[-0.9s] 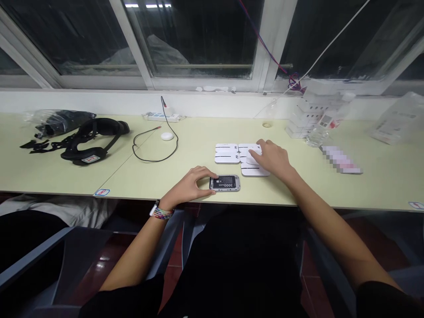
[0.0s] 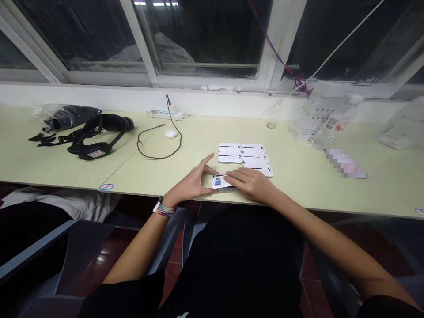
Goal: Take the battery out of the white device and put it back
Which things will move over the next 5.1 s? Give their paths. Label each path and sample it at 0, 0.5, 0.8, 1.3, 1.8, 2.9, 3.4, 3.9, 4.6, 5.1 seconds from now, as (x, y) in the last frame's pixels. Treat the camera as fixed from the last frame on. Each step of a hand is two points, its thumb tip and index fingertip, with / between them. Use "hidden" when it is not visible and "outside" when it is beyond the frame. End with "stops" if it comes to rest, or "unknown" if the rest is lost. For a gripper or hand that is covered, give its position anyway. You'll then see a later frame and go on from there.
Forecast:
white device with black battery: (225, 183) (226, 183) (227, 181) (226, 178) (233, 153) (230, 140) (231, 145) stops
white device with black stripe: (230, 159) (230, 159) (230, 159) (230, 159) hidden (230, 159) (229, 167) (229, 171) (229, 173) (227, 176)
white device with black stripe: (230, 152) (230, 152) (230, 152) (230, 152) hidden (230, 152) (230, 159) stops
white device with black stripe: (230, 146) (230, 146) (230, 146) (230, 146) hidden (230, 146) (231, 152) stops
left hand: (217, 191)/(214, 153) (217, 189)/(221, 178) (217, 187)/(221, 179) (217, 183)/(226, 176) (228, 161)/(235, 147) (241, 148)/(240, 140) (241, 156)/(240, 146) (241, 158)/(241, 148) (241, 160)/(242, 150) (228, 180)/(233, 171)
right hand: (238, 180)/(224, 179) (234, 192)/(224, 181) (241, 185)/(230, 164) (240, 182)/(228, 177) (245, 149)/(241, 143) (248, 153)/(246, 149) (248, 154)/(247, 149) (248, 155)/(246, 150) (247, 156)/(247, 152) (236, 182)/(231, 180)

